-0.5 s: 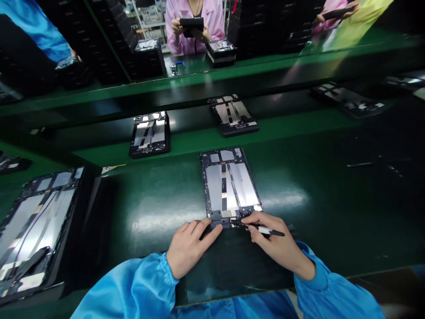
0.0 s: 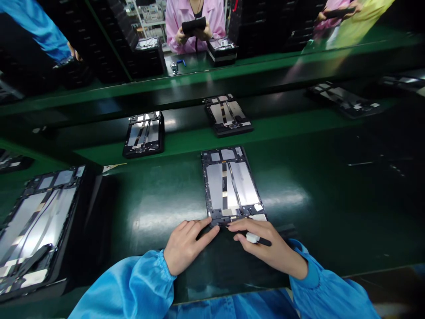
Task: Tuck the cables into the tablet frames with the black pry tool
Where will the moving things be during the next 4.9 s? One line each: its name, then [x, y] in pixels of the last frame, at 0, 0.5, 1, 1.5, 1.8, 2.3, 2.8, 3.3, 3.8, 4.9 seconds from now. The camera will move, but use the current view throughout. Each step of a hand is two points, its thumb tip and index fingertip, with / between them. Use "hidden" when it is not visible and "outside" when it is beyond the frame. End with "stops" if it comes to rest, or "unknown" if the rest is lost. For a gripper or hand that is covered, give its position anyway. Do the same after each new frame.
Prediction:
black pry tool with white tape: [252, 237] [243, 236] [245, 233] [234, 197] [234, 196] [234, 196] [250, 202] [252, 201] [255, 201] [262, 191]
open tablet frame: [231, 185] [231, 185] [231, 185] [231, 185] [231, 185] [231, 185] [231, 185] [231, 185] [229, 183] [207, 120]
open tablet frame: [227, 114] [227, 114] [227, 114] [227, 114] [227, 114] [227, 114] [227, 114] [227, 114] [227, 114] [167, 122]
left hand: [205, 234]/[217, 226] [213, 272]/[223, 263] [212, 269]/[224, 264] [210, 233]/[215, 228] [209, 234]/[215, 228] [208, 234]/[216, 227] [207, 232]/[219, 226] [207, 232]/[221, 224] [214, 232]/[225, 223] [152, 123]/[146, 123]
right hand: [238, 235]/[229, 233] [228, 241]/[229, 245] [229, 236]/[233, 242] [217, 205]/[225, 207] [219, 204]/[225, 206] [218, 204]/[225, 207] [235, 205]/[239, 212] [236, 205]/[239, 211] [238, 203]/[242, 211] [249, 184]/[241, 177]

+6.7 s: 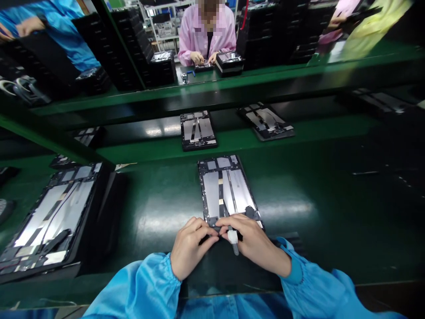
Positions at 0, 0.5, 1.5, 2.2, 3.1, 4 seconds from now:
black pry tool with white tape: [232, 237] [229, 238] [251, 241] [249, 246] [239, 242] [230, 204]
left hand: [218, 235]/[217, 235] [206, 241]/[215, 234] [207, 240]/[219, 233] [204, 241]/[215, 234] [211, 273]/[224, 268] [208, 242]/[214, 237]
right hand: [226, 230]/[214, 226] [228, 230]/[212, 224] [234, 236]/[229, 235] [233, 242]/[223, 241] [225, 250]/[229, 254] [218, 214]/[223, 215]

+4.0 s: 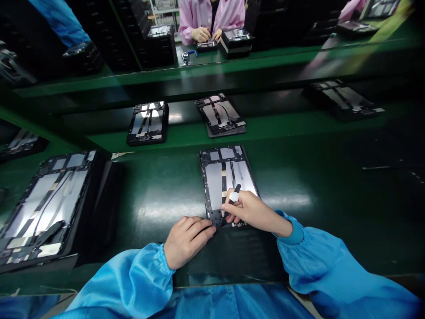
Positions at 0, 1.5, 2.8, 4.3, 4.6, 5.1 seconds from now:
black pry tool with white tape: [234, 197] [254, 201] [257, 201] [259, 190] [260, 191] [274, 217]
open tablet frame: [228, 184] [228, 184] [233, 182] [216, 106] stops
open tablet frame: [220, 113] [220, 113] [220, 113] [180, 150] [223, 183] [229, 185]
left hand: [209, 235]/[215, 229] [207, 233]/[219, 227] [214, 232]/[224, 224] [163, 151]/[161, 150] [200, 186]/[198, 175] [204, 228]/[205, 207]
right hand: [220, 207]/[225, 208] [237, 206]/[240, 212] [240, 204]/[244, 211] [251, 181]/[242, 173] [250, 183]/[244, 173] [259, 219]/[257, 198]

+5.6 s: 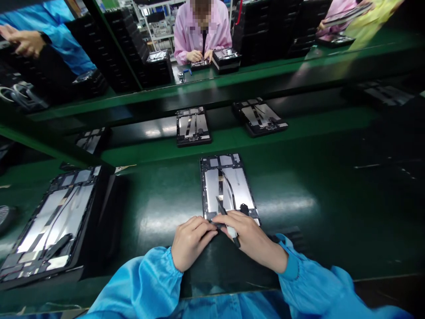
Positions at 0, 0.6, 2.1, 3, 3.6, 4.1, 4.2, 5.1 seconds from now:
black pry tool with white tape: [232, 232] [230, 229] [253, 231] [254, 239] [245, 239] [232, 202] [232, 202] [241, 201]
left hand: [215, 231]/[216, 230] [213, 230]/[213, 229] [206, 236]/[215, 226] [214, 270]/[225, 263] [217, 275]/[230, 271] [207, 236]/[211, 231] [207, 237]/[212, 231] [203, 238]/[214, 229]
right hand: [223, 227]/[212, 224] [221, 224]/[211, 220] [238, 226]/[235, 228] [233, 242]/[233, 246] [230, 242]/[235, 249] [218, 208]/[223, 212] [218, 209]/[224, 213] [225, 206]/[230, 211]

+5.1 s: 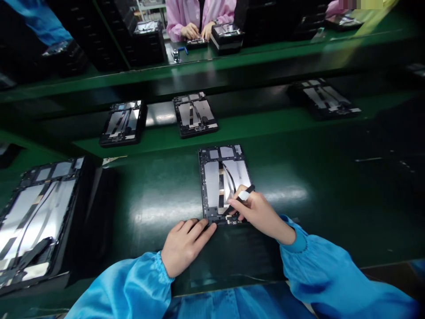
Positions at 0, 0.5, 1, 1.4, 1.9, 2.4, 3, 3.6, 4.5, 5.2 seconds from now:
black pry tool with white tape: [244, 196] [247, 202] [247, 201] [256, 198] [268, 197] [260, 193] [280, 194] [260, 222] [230, 222] [229, 223]
open tablet frame: [225, 183] [225, 183] [225, 183] [227, 181] [221, 104] [218, 102] stops
open tablet frame: [195, 113] [195, 113] [195, 113] [195, 113] [195, 113] [165, 115] [226, 186] [232, 183] [228, 181] [228, 181]
left hand: [203, 234]/[214, 224] [203, 232]/[214, 223] [206, 230]/[220, 220] [212, 234]/[216, 223] [211, 130]/[211, 126] [149, 121]/[144, 122] [195, 195]/[191, 185] [211, 215]/[213, 209] [213, 222]/[213, 223] [201, 229]/[215, 222]
right hand: [226, 201]/[231, 206] [231, 205]/[235, 211] [231, 204]/[236, 211] [240, 199]/[243, 206] [251, 192]/[244, 192] [245, 188]/[236, 181] [268, 186]/[257, 173] [244, 213]/[236, 207] [231, 219]/[212, 213] [230, 218]/[212, 212]

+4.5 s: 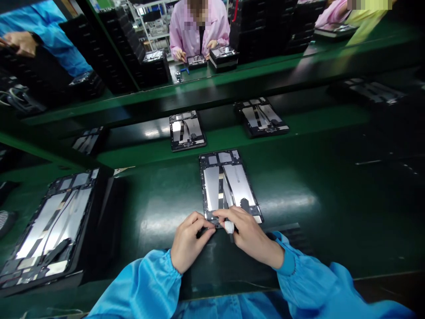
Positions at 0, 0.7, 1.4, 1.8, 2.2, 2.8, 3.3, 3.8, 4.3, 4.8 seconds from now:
black pry tool with white tape: [229, 227] [228, 228] [252, 233] [254, 228] [248, 234] [255, 239] [242, 245] [234, 199] stops
left hand: [213, 227]/[214, 228] [202, 234]/[215, 227] [208, 236]/[216, 225] [207, 235]/[216, 225] [204, 238]/[214, 228] [219, 278]/[228, 269] [220, 274]/[233, 271] [206, 235]/[211, 230] [205, 235]/[211, 230] [203, 234]/[215, 228]
right hand: [231, 224]/[211, 217] [230, 223]/[211, 217] [236, 227]/[226, 222] [237, 224]/[235, 226] [233, 232]/[226, 229] [236, 243]/[236, 247] [228, 253]/[233, 257] [219, 207]/[225, 209] [217, 208]/[222, 210] [221, 205]/[226, 211]

